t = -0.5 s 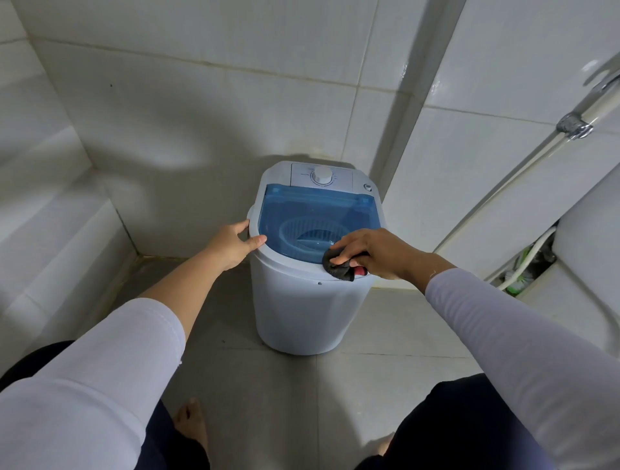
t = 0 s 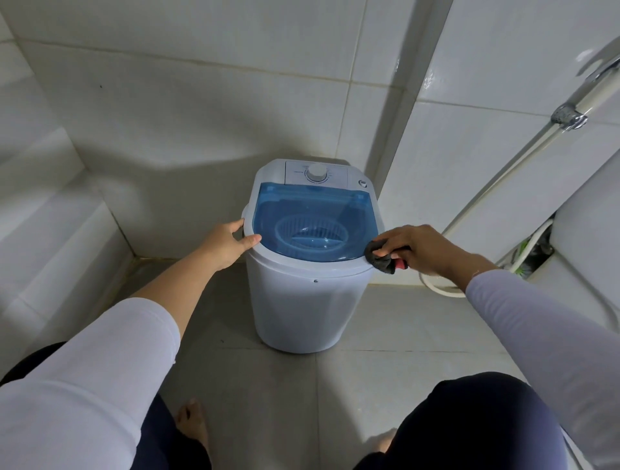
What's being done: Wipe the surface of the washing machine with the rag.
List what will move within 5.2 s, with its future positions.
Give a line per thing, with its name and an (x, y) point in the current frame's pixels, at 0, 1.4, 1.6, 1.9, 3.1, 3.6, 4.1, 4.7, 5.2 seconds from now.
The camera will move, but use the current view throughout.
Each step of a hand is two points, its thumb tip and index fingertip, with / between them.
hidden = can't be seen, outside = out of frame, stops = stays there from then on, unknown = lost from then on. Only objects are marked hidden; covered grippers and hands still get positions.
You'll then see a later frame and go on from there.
dark gray rag: (384, 259) (319, 203) (306, 214) (305, 228) (329, 232) (305, 224) (311, 234) (334, 234) (335, 223)
left hand: (261, 234)/(243, 216) (261, 232)/(251, 220) (260, 233)/(250, 219) (260, 232)/(248, 218) (260, 234)/(245, 217) (259, 233)/(248, 218) (260, 234)/(245, 217) (260, 233)/(245, 218) (271, 229)/(254, 200)
right hand: (393, 255)/(376, 252) (338, 221)/(318, 192) (319, 235)/(306, 216) (312, 233)/(297, 224) (337, 227)/(316, 229) (311, 224)/(293, 213) (320, 230)/(303, 229) (339, 223)/(323, 226) (333, 215)/(325, 208)

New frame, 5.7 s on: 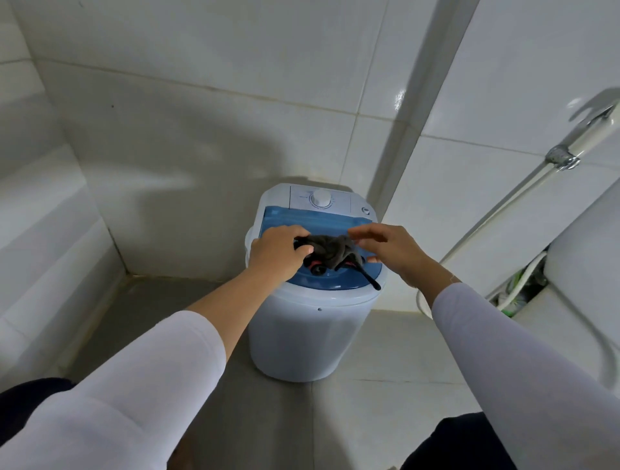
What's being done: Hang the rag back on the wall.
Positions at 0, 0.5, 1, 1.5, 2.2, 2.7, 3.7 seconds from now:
dark gray rag: (331, 253) (336, 252) (301, 220) (248, 191) outside outside outside
left hand: (310, 244)/(310, 232) (341, 257)/(323, 248) (273, 177)/(270, 182) (218, 153)/(217, 158) outside outside outside
right hand: (360, 241)/(348, 231) (344, 249)/(342, 246) (311, 172)/(306, 174) (269, 134)/(259, 132) outside outside outside

